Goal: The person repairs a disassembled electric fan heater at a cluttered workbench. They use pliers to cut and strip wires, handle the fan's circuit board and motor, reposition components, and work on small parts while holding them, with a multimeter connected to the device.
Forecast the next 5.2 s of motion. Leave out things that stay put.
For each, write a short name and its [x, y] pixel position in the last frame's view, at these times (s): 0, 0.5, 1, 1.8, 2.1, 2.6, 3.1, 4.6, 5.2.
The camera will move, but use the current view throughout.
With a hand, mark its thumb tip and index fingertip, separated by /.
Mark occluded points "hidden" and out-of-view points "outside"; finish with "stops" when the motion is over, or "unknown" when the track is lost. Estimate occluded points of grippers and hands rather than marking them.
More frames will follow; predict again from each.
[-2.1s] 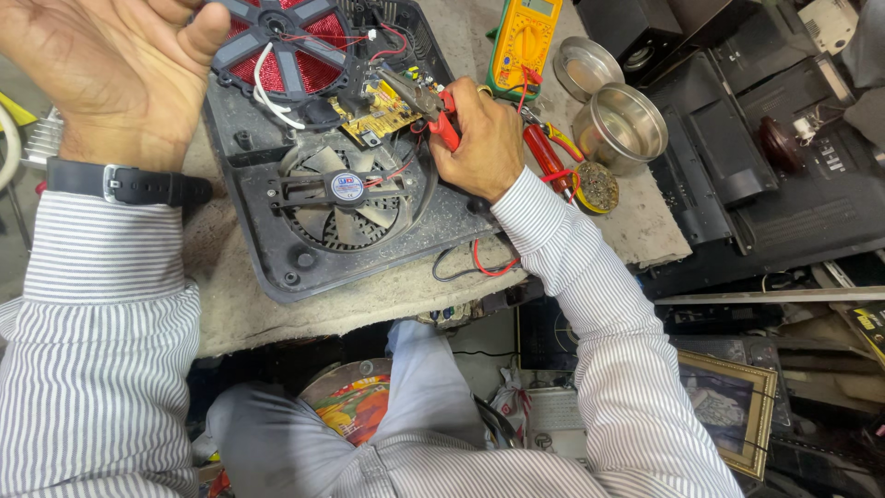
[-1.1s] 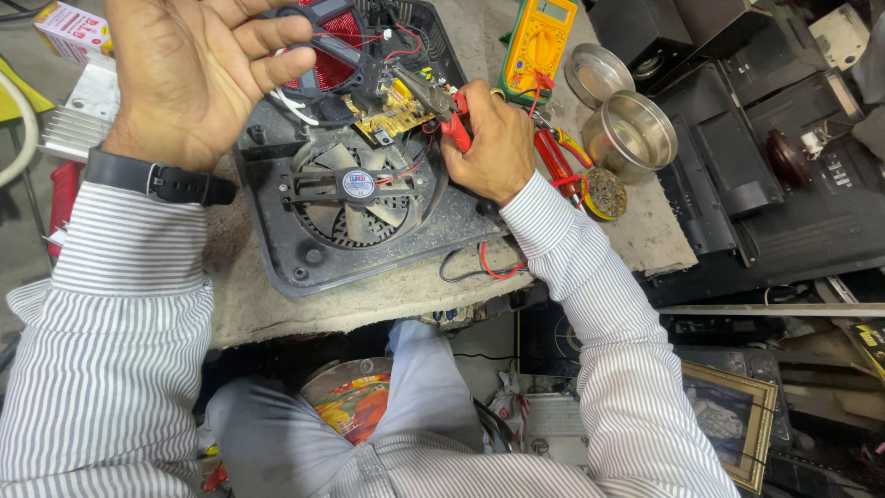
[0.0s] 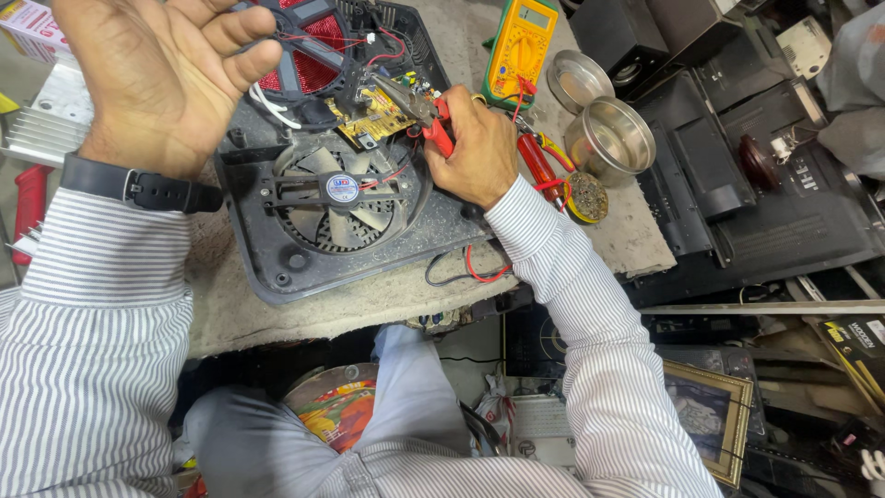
red-handled pliers: [427, 118] [427, 115] [430, 116] [428, 113] [429, 112] [430, 112] [439, 109] [441, 115] [458, 116]
small black component with metal pins: [348, 105] [348, 105] [348, 105] [348, 105] [348, 105] [350, 82] [349, 100] [388, 92] [398, 109]
right hand: [431, 136]/[445, 107] [431, 133]/[445, 106] [432, 135]/[448, 107] [431, 135]/[446, 105] [430, 132]/[447, 104] [430, 130]/[446, 104] [429, 127]/[448, 106] [432, 126]/[445, 107] [455, 112]/[466, 92]

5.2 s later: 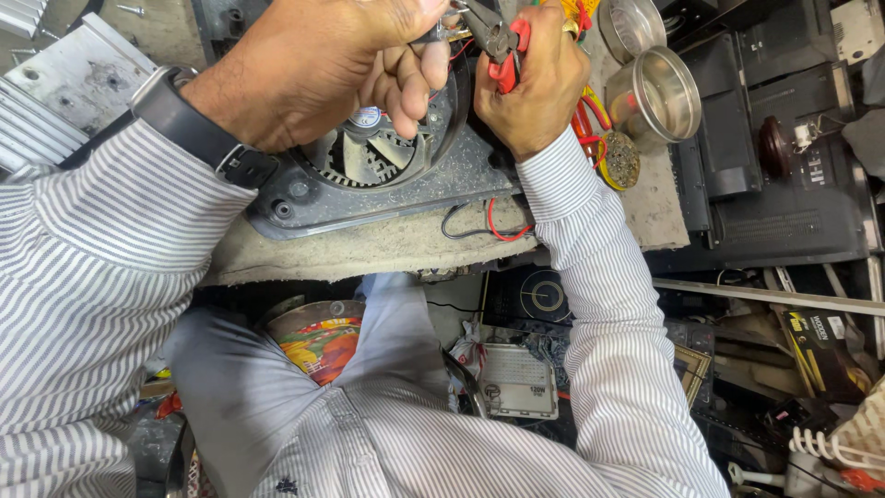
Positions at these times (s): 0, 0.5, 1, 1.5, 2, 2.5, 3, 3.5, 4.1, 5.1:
red-handled pliers: [502, 48] [509, 52] [501, 43] [488, 48] [493, 50] [505, 51] [502, 42] [500, 42] [525, 35] [502, 40]
small black component with metal pins: [434, 29] [442, 35] [445, 28] [432, 24] [445, 30] [462, 32] [455, 14] [460, 16] [460, 11] [454, 31]
left hand: outside/[435, 52] outside/[436, 70] outside/[433, 58] [427, 17]/[405, 80] [443, 4]/[424, 60] outside/[428, 69] outside/[425, 49] outside/[428, 61] outside/[418, 57] outside/[426, 71]
right hand: [498, 44]/[519, 20] [497, 48]/[526, 21] [479, 45]/[511, 9] [479, 58]/[495, 22] [480, 50]/[496, 31] [479, 54]/[501, 36] [474, 72]/[499, 21] [475, 71]/[499, 24] [487, 61]/[512, 22] [487, 61]/[512, 2]

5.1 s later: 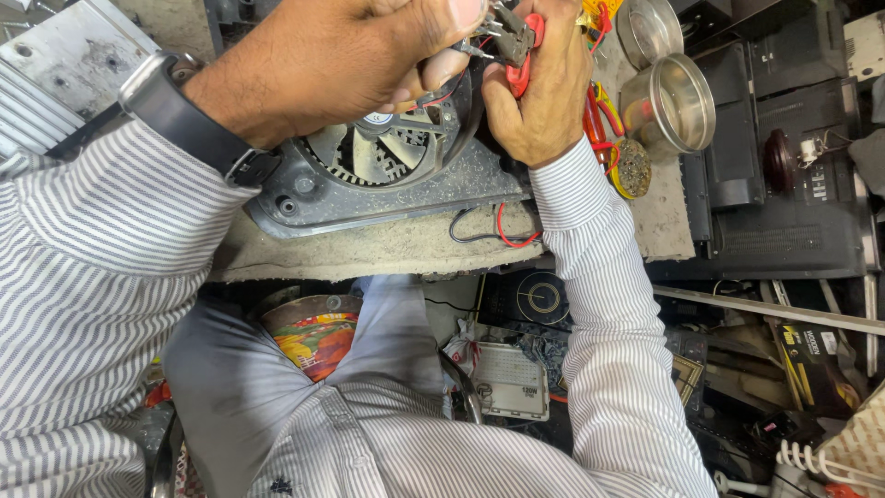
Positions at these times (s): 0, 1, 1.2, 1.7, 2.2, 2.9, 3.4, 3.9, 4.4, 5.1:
red-handled pliers: [517, 46] [531, 65] [528, 56] [530, 68] [523, 58] [523, 55] [529, 63] [532, 66] [542, 71] [537, 50]
small black component with metal pins: [470, 35] [486, 60] [484, 53] [481, 60] [481, 53] [488, 54] [485, 53] [489, 54] [500, 67] [491, 53]
left hand: [469, 4]/[441, 76] [484, 30]/[449, 108] [480, 17]/[454, 98] [485, 30]/[448, 106] [478, 20]/[458, 95] [487, 27]/[465, 88] [479, 20]/[452, 106] [482, 24]/[448, 108] [497, 38]/[492, 84] [487, 21]/[467, 88]
right hand: [501, 66]/[530, 9] [514, 58]/[543, 36] [508, 63]/[538, 30] [513, 65]/[535, 42] [499, 64]/[526, 37] [508, 65]/[527, 32] [506, 61]/[537, 38] [502, 58]/[546, 38] [503, 60]/[549, 41] [502, 57]/[543, 20]

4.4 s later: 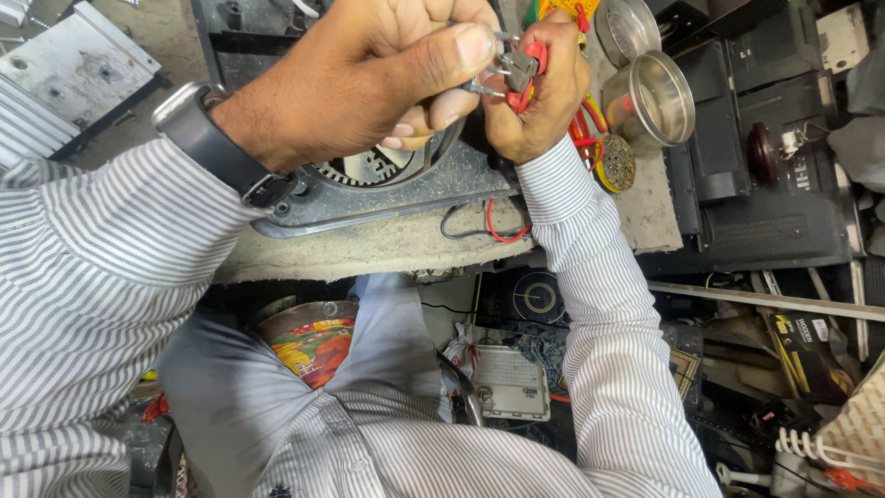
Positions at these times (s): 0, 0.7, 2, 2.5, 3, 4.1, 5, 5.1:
red-handled pliers: [523, 73] [518, 54] [515, 69] [516, 60] [518, 57] [604, 31] [564, 57] [570, 57]
small black component with metal pins: [481, 69] [472, 56] [470, 64] [470, 59] [469, 53] [466, 19] [463, 50] [465, 49]
left hand: [476, 42]/[475, 85] [467, 27]/[452, 90] [468, 23]/[473, 82] [462, 21]/[467, 73] [459, 14]/[491, 45] [476, 33]/[438, 79] [458, 57]/[442, 66] [457, 58]/[434, 70]
right hand: [486, 64]/[528, 44] [485, 61]/[522, 25] [486, 64]/[522, 43] [493, 55]/[532, 30] [493, 55]/[532, 28] [536, 29]/[548, 21] [496, 58]/[519, 42] [501, 67]/[528, 42]

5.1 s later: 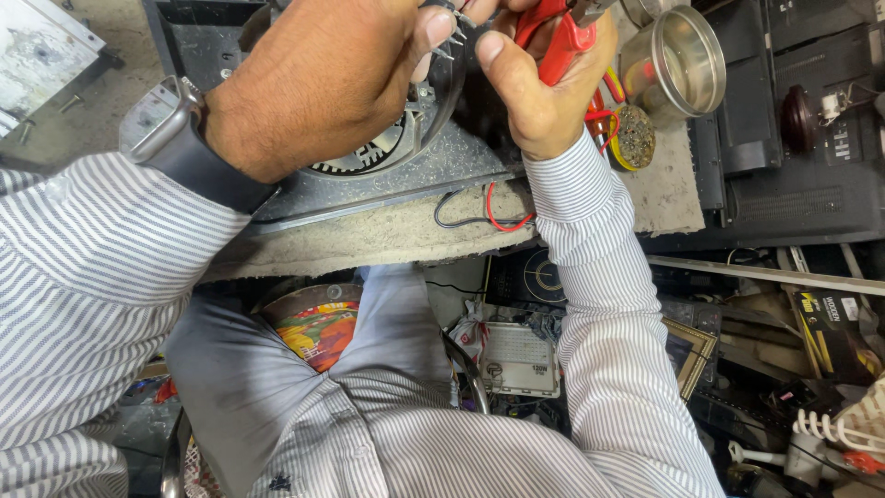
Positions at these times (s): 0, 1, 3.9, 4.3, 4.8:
red-handled pliers: [575, 19] [556, 34] [559, 210] stops
red and yellow wire cutters: [613, 83] [613, 83] hidden [537, 382] [359, 432]
left hand: [436, 28]/[413, 43] [441, 46]/[416, 44] unknown
right hand: [487, 36]/[518, 5] [476, 29]/[495, 19] [743, 122]/[752, 132] [600, 367]/[566, 345] outside/[323, 378]

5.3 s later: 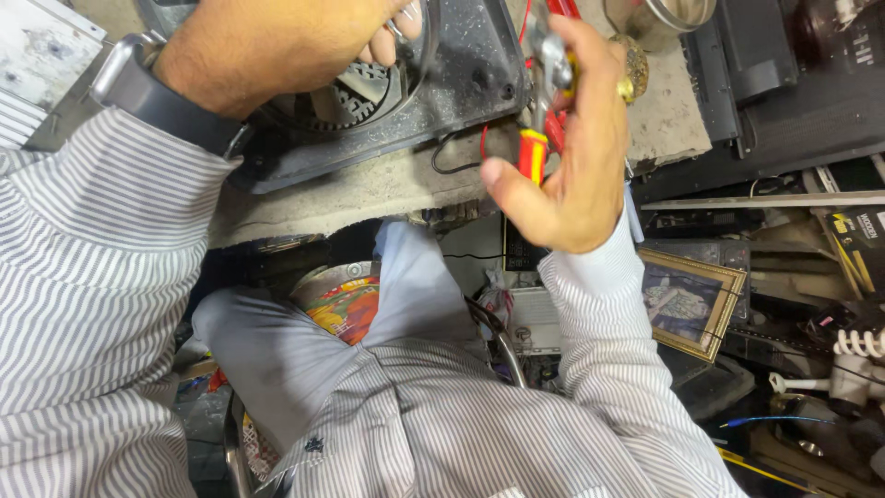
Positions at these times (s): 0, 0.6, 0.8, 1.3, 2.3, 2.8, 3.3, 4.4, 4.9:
red and yellow wire cutters: [539, 104] [482, 75] [479, 75] [487, 87] [541, 45] [540, 45] [538, 45] [529, 28] outside
small black component with metal pins: [397, 22] [403, 26] [403, 27] [400, 31] [398, 24] [412, 16] outside outside outside
left hand: outside/[412, 17] outside/[425, 27] outside/[417, 29] outside/[411, 37] [432, 1]/[427, 6] outside/[407, 31] outside outside/[401, 13] outside/[393, 24]
right hand: [492, 174]/[565, 46] [462, 139]/[491, 30] [460, 138]/[485, 32] [462, 143]/[484, 82] [493, 7]/outside [455, 6]/outside outside outside outside

